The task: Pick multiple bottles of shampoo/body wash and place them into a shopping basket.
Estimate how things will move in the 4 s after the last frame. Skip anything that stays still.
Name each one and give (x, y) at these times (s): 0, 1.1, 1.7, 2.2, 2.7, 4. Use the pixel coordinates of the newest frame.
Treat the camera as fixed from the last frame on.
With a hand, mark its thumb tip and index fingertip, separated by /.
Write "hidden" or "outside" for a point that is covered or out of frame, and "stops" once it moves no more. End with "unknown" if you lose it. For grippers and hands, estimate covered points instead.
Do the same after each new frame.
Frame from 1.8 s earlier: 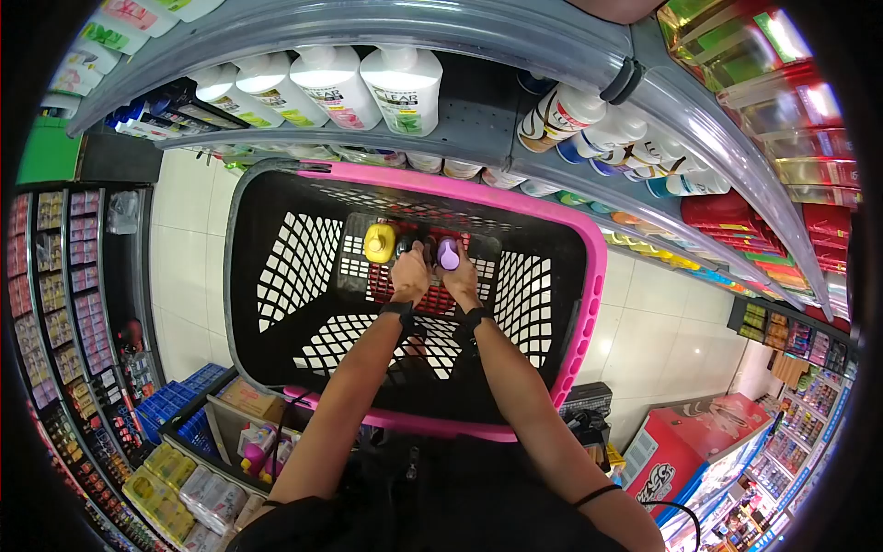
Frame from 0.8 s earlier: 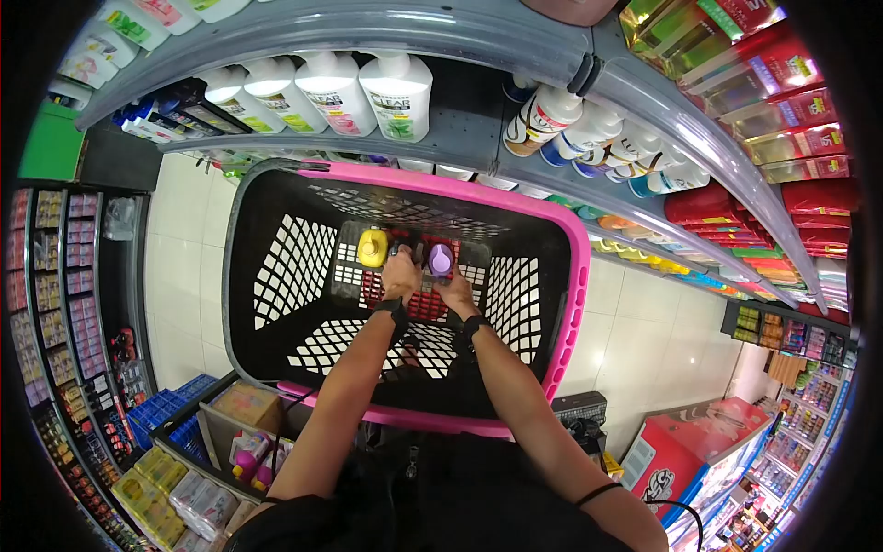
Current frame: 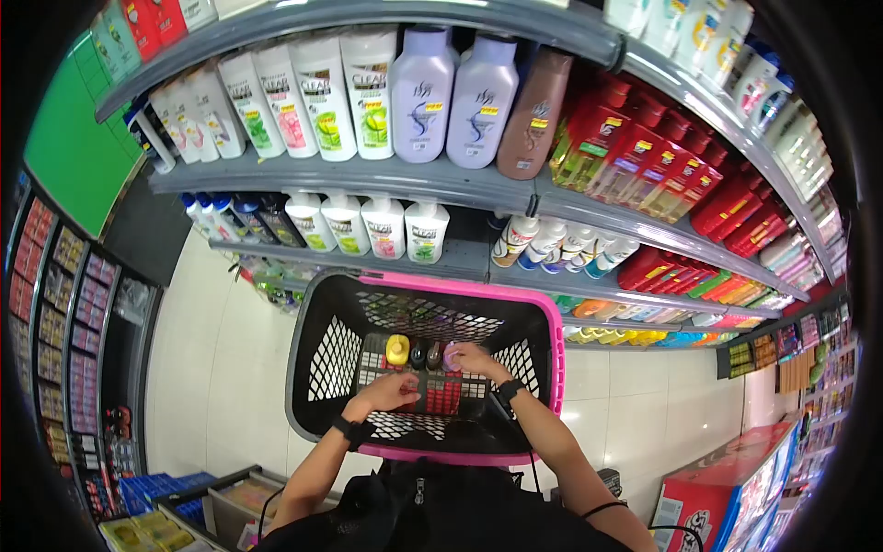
left hand: (415, 401)/(412, 385) (468, 454)/(465, 433) (627, 489)/(626, 473) (670, 465)/(668, 454) (722, 407)/(720, 400) (774, 371)/(771, 369)
right hand: (450, 358)/(443, 355) (567, 442)/(565, 433) (641, 498)/(638, 492) (661, 494)/(657, 491) (724, 439)/(721, 438) (774, 391)/(771, 391)

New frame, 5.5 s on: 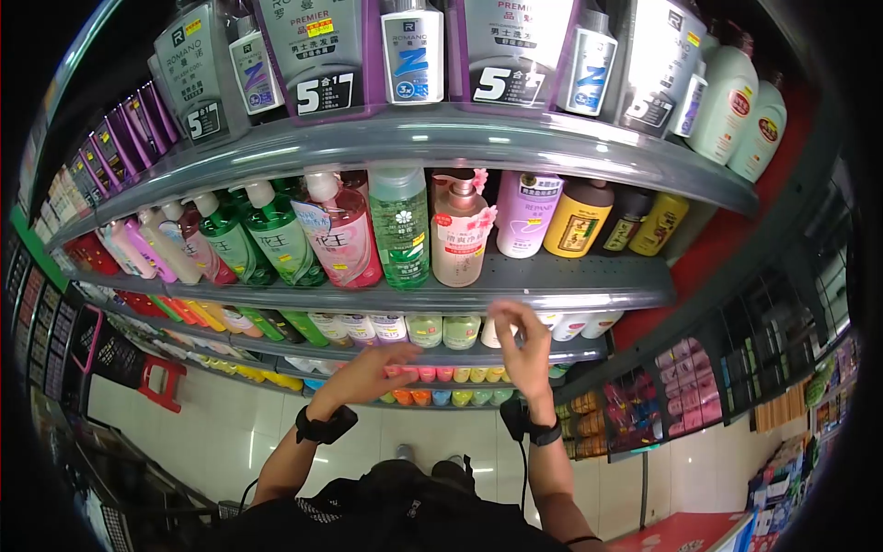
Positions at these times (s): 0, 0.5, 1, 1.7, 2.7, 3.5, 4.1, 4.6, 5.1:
pale pink pump bottle: (459, 237) (459, 237) (455, 237) (470, 261) (506, 371) (507, 440) (407, 507) (302, 545) (207, 504)
left hand: (413, 381)/(418, 356) (429, 320)/(430, 272) (436, 311)/(426, 257) unknown
right hand: (499, 318)/(498, 305) (454, 213)/(473, 190) (437, 187)/(457, 174) (459, 239)/(468, 242) (539, 368)/(544, 370) (567, 432)/(563, 429) (403, 530)/(399, 523) outside (148, 496)/(159, 502)

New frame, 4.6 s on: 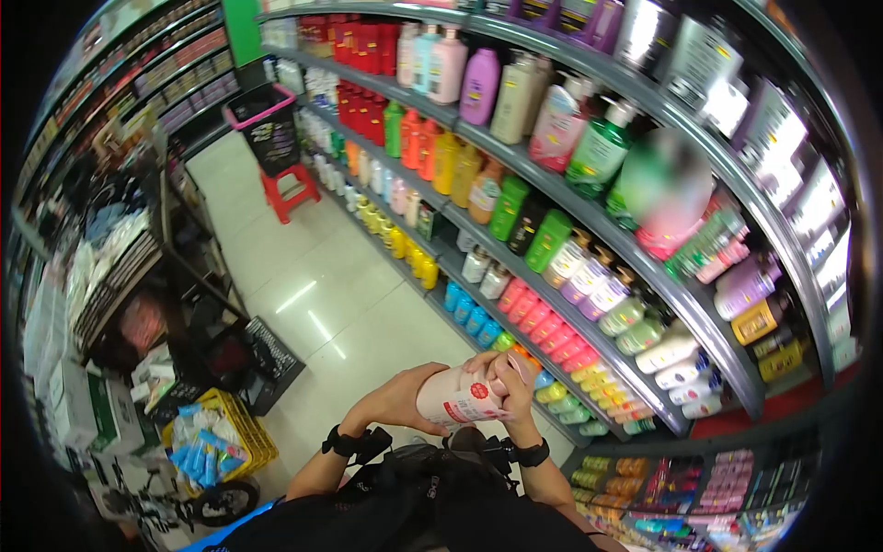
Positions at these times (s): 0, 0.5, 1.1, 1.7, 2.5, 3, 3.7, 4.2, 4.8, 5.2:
pale pink pump bottle: (465, 395) (351, 265) (262, 181) (217, 131) (211, 101) (204, 90) (221, 72) (233, 65) (236, 65) (242, 69)
left hand: (446, 435)/(453, 375) (349, 306)/(345, 265) (263, 201)/(263, 188) (213, 144)/(219, 140) (208, 104)/(210, 106) (198, 94)/(206, 92) (215, 73)/(222, 71) (224, 65)/(236, 62) (228, 66)/(241, 63) (235, 69)/(248, 67)
right hand: (499, 362)/(492, 378) (353, 226)/(356, 243) (253, 153)/(260, 163) (214, 113)/(219, 121) (210, 88)/(209, 92) (207, 80)/(207, 82) (225, 64)/(227, 65) (236, 59)/(239, 59) (237, 59)/(241, 60) (243, 61)/(248, 63)

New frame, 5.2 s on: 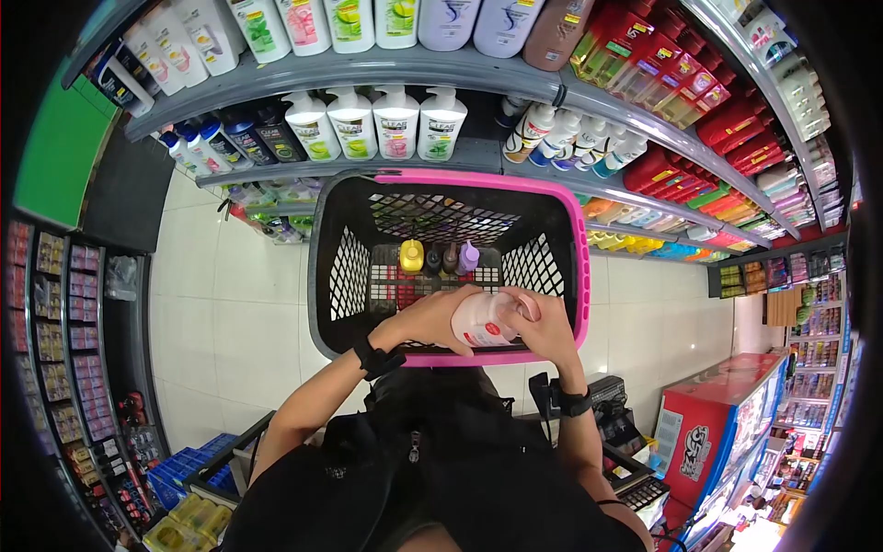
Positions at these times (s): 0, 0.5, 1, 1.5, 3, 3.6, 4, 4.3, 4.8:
pale pink pump bottle: (487, 319) (499, 267) (488, 257) (484, 250) hidden (487, 257) stops
left hand: (471, 352)/(482, 293) (501, 282)/(491, 257) (479, 270)/(468, 239) (474, 272)/(470, 246) (441, 266)/(438, 252) (408, 377)/(413, 351) (473, 414)/(479, 388) (573, 425)/(572, 403) (650, 400)/(647, 387)
right hand: (502, 308)/(505, 290) (506, 254)/(513, 249) (489, 251)/(499, 246) (485, 244)/(495, 239) (477, 248)/(476, 241) (499, 357)/(498, 346) (541, 387)/(540, 376) (602, 407)/(598, 399) (651, 414)/(646, 409)

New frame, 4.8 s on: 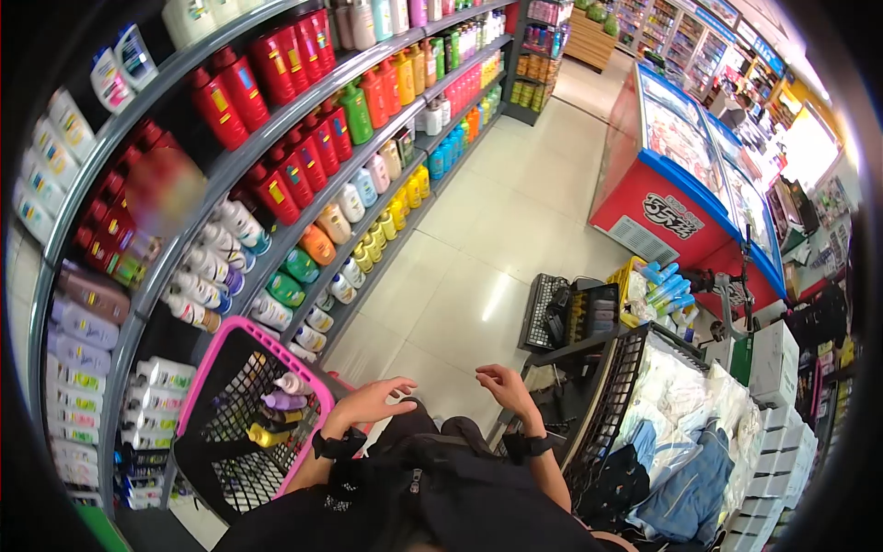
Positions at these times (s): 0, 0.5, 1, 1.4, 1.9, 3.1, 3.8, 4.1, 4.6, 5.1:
left hand: (414, 407)/(414, 387) (433, 258)/(436, 250) (470, 158)/(467, 159) (497, 105)/(494, 107) (502, 52)/(501, 54) (519, 8)/(516, 7) outside stops
right hand: (479, 379)/(478, 373) (482, 248)/(481, 248) (512, 161)/(509, 164) (537, 102)/(534, 106) (531, 54)/(529, 57) (536, 11)/(533, 12) outside outside outside outside

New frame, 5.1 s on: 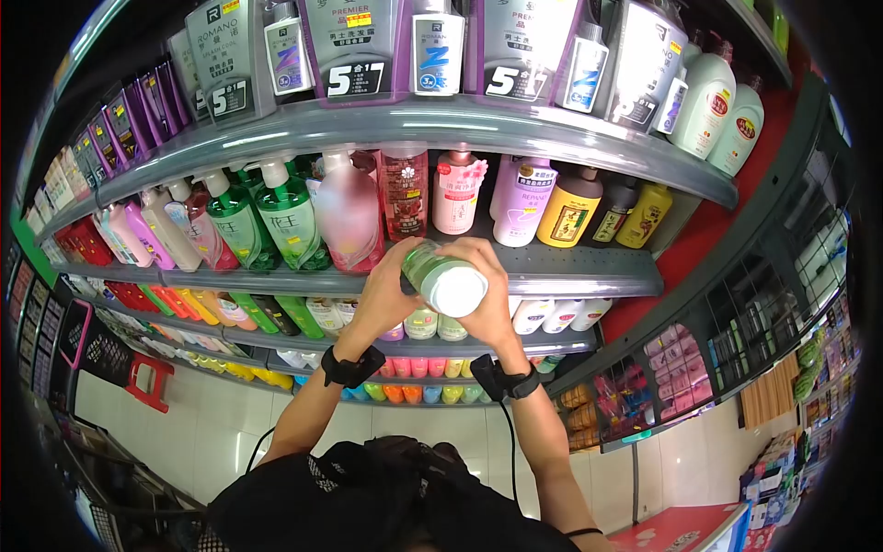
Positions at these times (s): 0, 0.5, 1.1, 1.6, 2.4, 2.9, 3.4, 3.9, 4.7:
clear green bottle with pale cap: (440, 277) (403, 367) (264, 430) (162, 451) (90, 397) (64, 391) (56, 378) (46, 362) (42, 358)
left hand: (429, 295)/(419, 242) (385, 366)/(373, 315) (258, 470)/(250, 444) (160, 480)/(162, 464) (86, 403)/(86, 396) (60, 396)/(62, 394) (51, 380)/(54, 380) (42, 363)/(45, 364) (36, 363)/(39, 358)
right hand: (431, 298)/(442, 256) (394, 381)/(397, 333) (236, 459)/(226, 415) (129, 465)/(127, 445) (68, 392)/(68, 389) (47, 387)/(47, 384) (43, 372)/(44, 372) (35, 356)/(36, 356) (33, 354)/(35, 348)

